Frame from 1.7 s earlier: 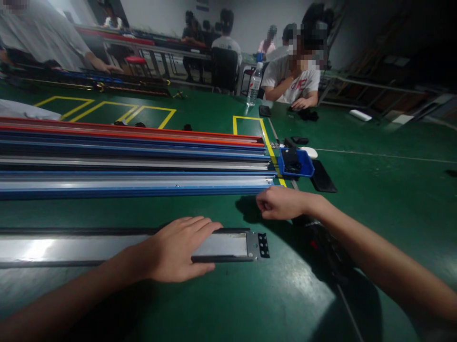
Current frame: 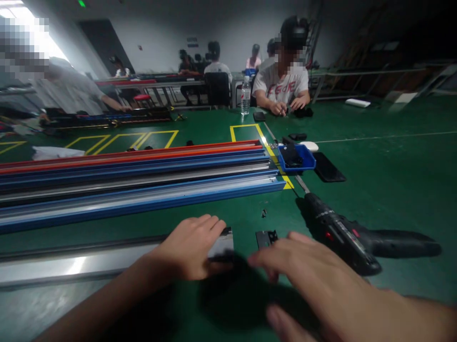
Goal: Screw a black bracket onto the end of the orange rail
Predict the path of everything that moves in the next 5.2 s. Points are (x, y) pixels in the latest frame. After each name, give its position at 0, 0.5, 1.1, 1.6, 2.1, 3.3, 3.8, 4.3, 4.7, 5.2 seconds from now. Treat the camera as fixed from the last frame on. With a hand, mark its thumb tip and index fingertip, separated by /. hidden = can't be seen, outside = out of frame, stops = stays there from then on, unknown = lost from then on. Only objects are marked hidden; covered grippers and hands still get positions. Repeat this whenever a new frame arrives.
long silver rail with dark edges: (114, 261) (119, 255) (122, 255) (124, 257) (132, 257) (157, 246) (155, 244) (137, 249) (129, 254) (123, 256)
black and gray end bracket: (266, 238) (265, 243) (257, 237) (237, 243) (236, 240) (320, 159) (292, 156) hidden hidden hidden
black square bracket: hidden hidden hidden hidden hidden hidden hidden hidden (290, 138) (271, 186)
left hand: (231, 263)/(224, 235) (230, 261)/(224, 234) (232, 261)/(216, 235) (239, 257)/(220, 233) stops

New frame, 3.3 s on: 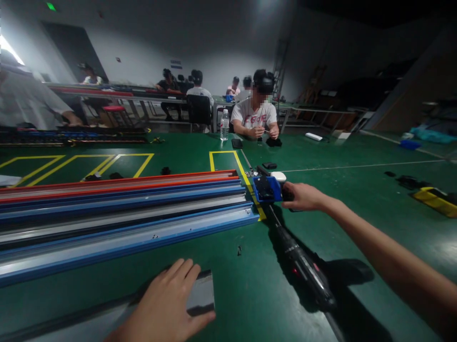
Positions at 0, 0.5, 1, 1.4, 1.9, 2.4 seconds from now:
long silver rail with dark edges: (111, 321) (109, 318) (83, 333) outside outside outside
black and gray end bracket: (286, 194) (265, 187) hidden hidden hidden hidden
black square bracket: hidden hidden hidden (262, 172) (244, 226) (216, 282)
left hand: (210, 310)/(202, 272) (209, 312)/(200, 272) (213, 312)/(202, 272) (213, 313)/(201, 277) (212, 313)/(201, 278) (196, 323)/(190, 289)
right hand: (282, 204)/(283, 193) (267, 196)/(272, 188) (264, 178)/(263, 176) (269, 173)/(269, 171) (252, 217)/(255, 214) (220, 269)/(223, 264)

